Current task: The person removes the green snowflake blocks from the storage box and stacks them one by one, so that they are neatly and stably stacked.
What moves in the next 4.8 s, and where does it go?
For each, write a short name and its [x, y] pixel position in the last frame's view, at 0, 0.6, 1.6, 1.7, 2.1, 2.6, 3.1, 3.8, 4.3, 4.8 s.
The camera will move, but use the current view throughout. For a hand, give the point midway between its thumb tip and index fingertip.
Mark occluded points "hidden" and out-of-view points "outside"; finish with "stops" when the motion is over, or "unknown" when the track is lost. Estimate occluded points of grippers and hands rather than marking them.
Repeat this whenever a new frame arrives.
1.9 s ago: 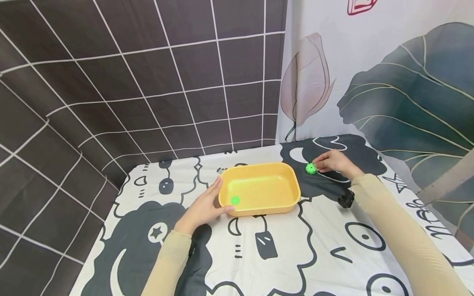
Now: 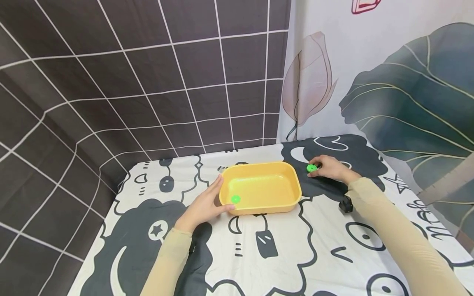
right hand: [313, 170] [313, 170] [311, 166] [311, 165] [307, 158] [294, 152] [279, 153] [264, 162] [257, 170] [252, 174]

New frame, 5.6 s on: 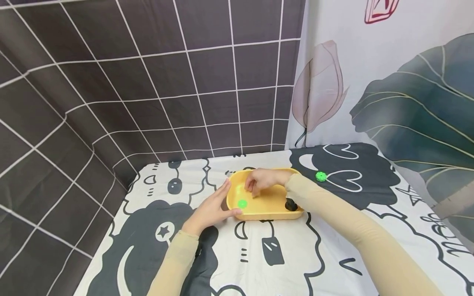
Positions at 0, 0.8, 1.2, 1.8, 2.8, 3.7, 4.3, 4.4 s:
green snowflake block: [243, 204] [243, 204] [241, 204] [241, 204] [242, 202] [247, 186] [256, 179] [259, 177]
right hand: [253, 194] [245, 202] [245, 205] [245, 205] [245, 201] [251, 185] [262, 178] [264, 176]

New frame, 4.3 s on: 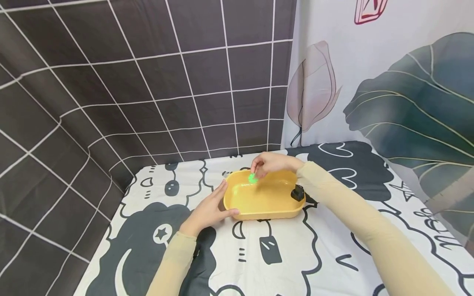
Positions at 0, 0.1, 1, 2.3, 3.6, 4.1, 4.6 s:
green snowflake block: [253, 178] [255, 176] [277, 163] [313, 161] [317, 172] stops
right hand: [258, 177] [260, 176] [282, 160] [319, 159] [324, 169] stops

